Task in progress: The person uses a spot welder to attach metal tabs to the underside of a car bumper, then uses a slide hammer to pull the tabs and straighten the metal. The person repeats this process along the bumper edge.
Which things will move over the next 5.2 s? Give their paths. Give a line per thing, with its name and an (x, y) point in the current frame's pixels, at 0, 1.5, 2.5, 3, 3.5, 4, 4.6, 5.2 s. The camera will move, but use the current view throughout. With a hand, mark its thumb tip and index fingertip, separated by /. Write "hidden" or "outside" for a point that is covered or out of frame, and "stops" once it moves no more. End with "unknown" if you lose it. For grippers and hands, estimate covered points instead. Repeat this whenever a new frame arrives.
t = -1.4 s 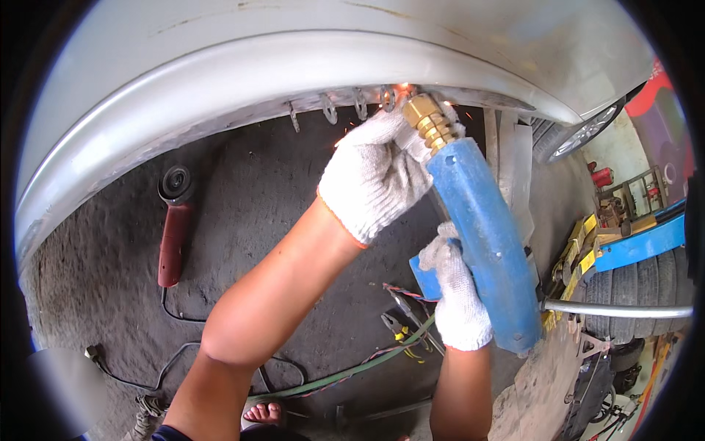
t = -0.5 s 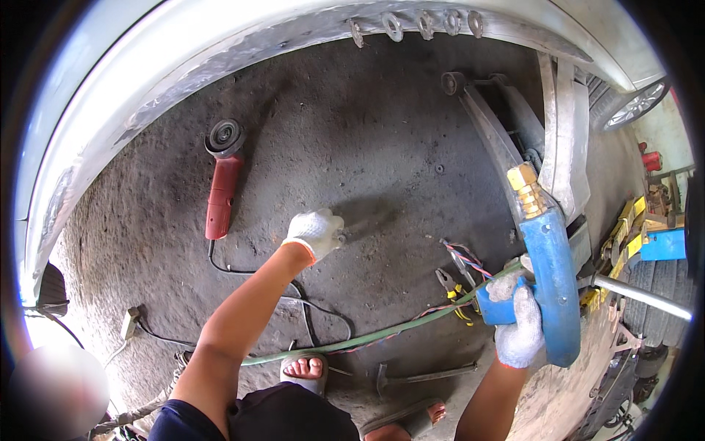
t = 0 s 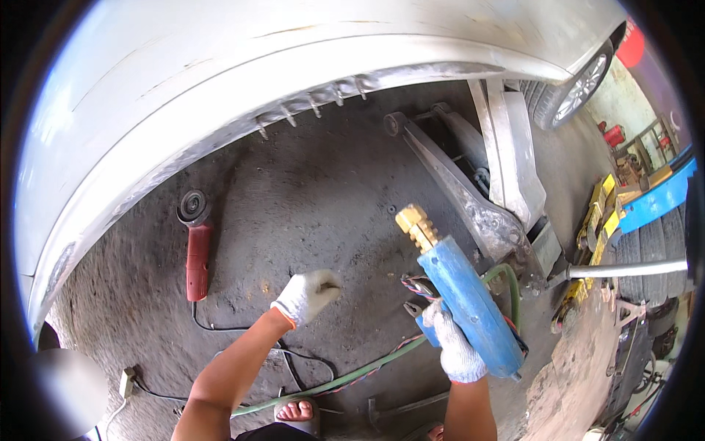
blue spot welder gun: (465, 298) (500, 260) (581, 342) (490, 306) (499, 295) (494, 282) (488, 267) (501, 267)
left hand: (337, 295)/(338, 288) (364, 201)/(368, 205) (398, 261)/(396, 255) (386, 208)/(390, 204) (362, 195)/(371, 185) (368, 188)/(377, 174) (364, 160)/(374, 146) (408, 241)/(413, 224)
right hand: (447, 310)/(447, 294) (466, 275)/(470, 261) (557, 355)/(562, 336) (456, 333)/(453, 320) (463, 324)/(457, 305) (457, 305)/(461, 284) (439, 301)/(447, 280) (445, 300)/(442, 289)

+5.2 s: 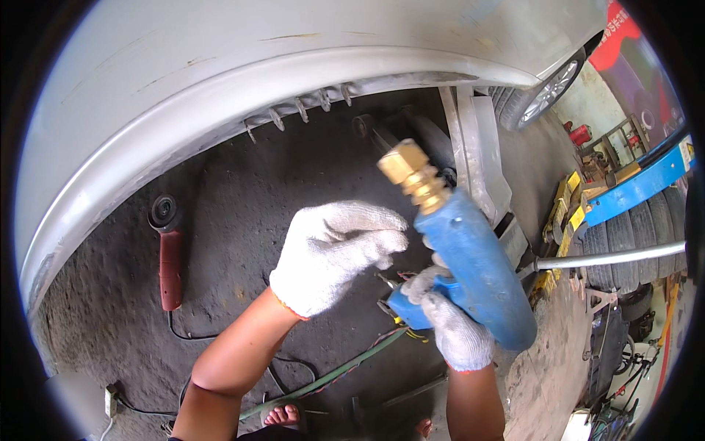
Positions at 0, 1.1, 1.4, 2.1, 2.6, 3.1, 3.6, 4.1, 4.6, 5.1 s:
blue spot welder gun: (476, 262) (436, 280) (430, 286) (441, 259) (469, 228) (461, 190) (471, 187) (473, 188) (294, 262) (299, 225)
metal ring pull tab: hidden hidden hidden hidden (364, 124) (366, 89) stops
left hand: (391, 242)/(394, 226) (364, 258)/(366, 229) (354, 286)/(358, 238) (366, 232)/(373, 222) (354, 126)/(368, 126) (361, 101)/(378, 97) (358, 104)/(377, 93) (356, 107)/(378, 98) (301, 301)/(305, 290) (297, 302)/(297, 302)
right hand: (425, 295)/(421, 285) (423, 297)/(404, 293) (426, 292)/(407, 291) (406, 310)/(397, 281) (426, 255)/(431, 232) (416, 218)/(422, 205) (423, 219)/(436, 205) (429, 226)/(434, 221) (291, 279)/(293, 276) (411, 294)/(413, 290)

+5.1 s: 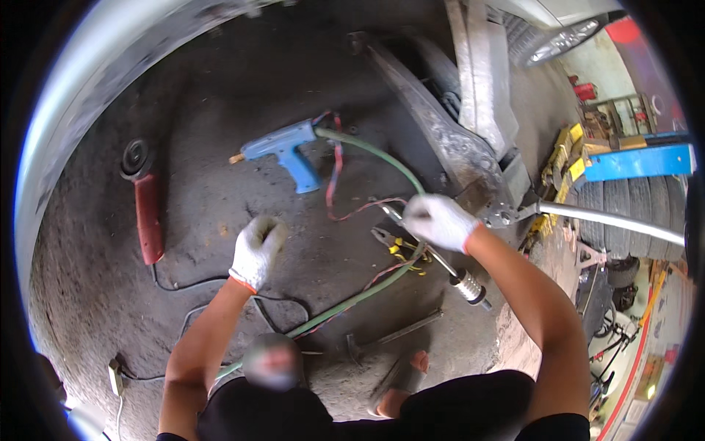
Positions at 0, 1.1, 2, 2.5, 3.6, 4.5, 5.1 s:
L-shaped metal rod: (312, 353) (312, 353) (162, 107) (160, 92) (163, 63) outside (253, 3)
steel slide hammer: (443, 262) (438, 258) (431, 251) (432, 251) (435, 255) (437, 255) (462, 282)
left hand: (284, 232)/(285, 231) (259, 363)/(260, 353) (127, 163)/(135, 158) (122, 140)/(126, 149) (109, 104)/(112, 117) (184, 31)/(163, 64) (262, 221)/(249, 211)
right hand: (411, 222)/(412, 217) (450, 289)/(453, 268) (447, 283)/(451, 264) (446, 286)/(451, 263) (446, 287)/(452, 263) (442, 265)/(448, 257) (456, 289)/(472, 299)

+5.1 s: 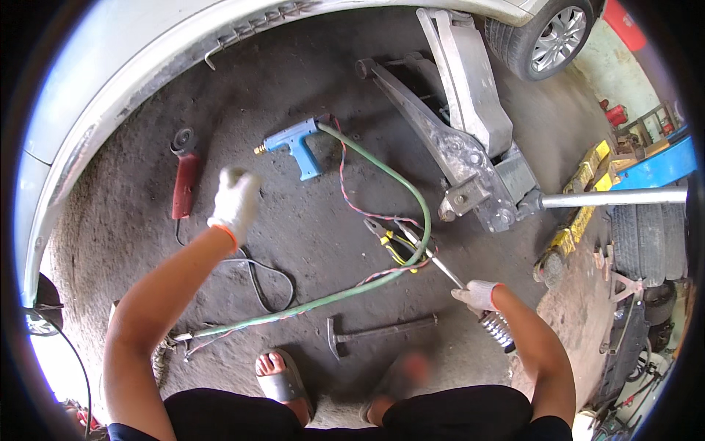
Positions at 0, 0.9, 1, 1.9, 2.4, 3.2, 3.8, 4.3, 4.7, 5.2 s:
steel slide hammer: (454, 280) (496, 296) (499, 286) (310, 201) (320, 182) (324, 184) (327, 182) (323, 186) stops
thick green welder cable: (347, 293) (349, 221) (346, 225) (333, 305) stops
left hand: (258, 180)/(253, 175) (367, 234)/(359, 211) (362, 238)/(355, 206) (384, 337)/(384, 343) (396, 324)/(394, 337) (388, 297)/(388, 294) (374, 257)/(363, 247) (360, 258)/(351, 248) (395, 315)/(387, 298) (220, 70)/(220, 71)
right hand: (454, 295)/(473, 310) (493, 311)/(501, 321) (496, 308)/(504, 318) (310, 236)/(316, 241) (320, 217)/(326, 217) (335, 264)/(330, 247) (342, 270)/(335, 254) (332, 269)/(327, 255) (334, 266)/(331, 253) (340, 263)/(337, 252)

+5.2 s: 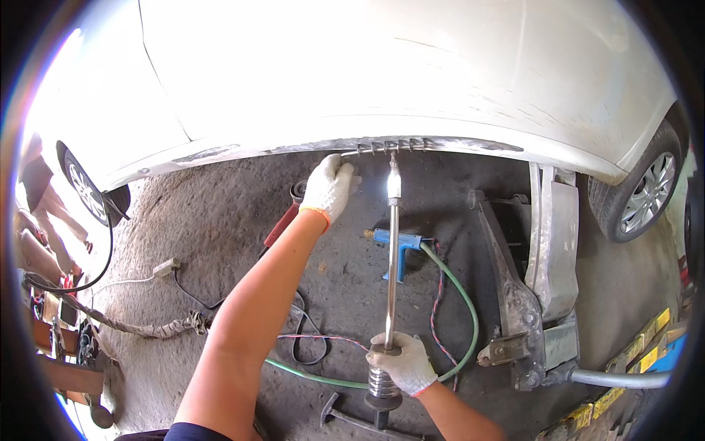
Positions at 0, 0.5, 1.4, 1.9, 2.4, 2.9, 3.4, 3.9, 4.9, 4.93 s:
steel slide hammer: (391, 298) (391, 301) (389, 303) (395, 304) (398, 296) (396, 291) (404, 289) (395, 298) stops
left hand: (349, 164)/(350, 162) (345, 162)/(349, 169) (345, 159)/(349, 166) (346, 162)/(349, 167) (345, 162)/(346, 170) (376, 417)/(367, 385) (397, 397)/(397, 395) stops
right hand: (370, 356)/(373, 347) (371, 364)/(372, 352) (369, 358)/(369, 353) (374, 363)/(376, 355) (373, 361)/(377, 352) (375, 351)/(385, 339) (368, 354)/(384, 336) (366, 352)/(378, 341) (376, 355)/(387, 343) (374, 355)/(385, 343)

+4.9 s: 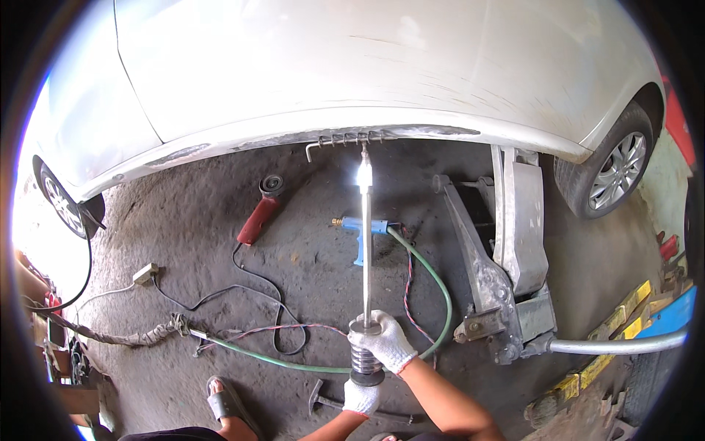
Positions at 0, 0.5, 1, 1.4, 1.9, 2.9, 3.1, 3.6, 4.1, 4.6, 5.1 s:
steel slide hammer: (367, 281) (348, 281) (374, 286) (383, 275) (376, 294) (354, 347) (350, 351) (346, 289) (345, 263) (348, 268) (356, 312)
left hand: (379, 376)/(377, 376) (371, 382)/(369, 383) (289, 216)/(285, 217) (311, 153)/(320, 154) (319, 149)/(324, 156) (323, 150)/(328, 159) (319, 150)/(325, 156) (325, 271)/(335, 264) (361, 274)/(359, 282) (365, 297)/(370, 294) (337, 426)/(358, 417)
right hand: (351, 337)/(361, 325) (342, 342)/(345, 334) (358, 340)/(361, 337) (362, 346)/(374, 336) (349, 349)/(355, 346) (338, 344)/(345, 342) (338, 329)/(345, 331) (335, 238)/(345, 245) (326, 206)/(334, 214) (329, 234)/(338, 236) (330, 382)/(345, 375)

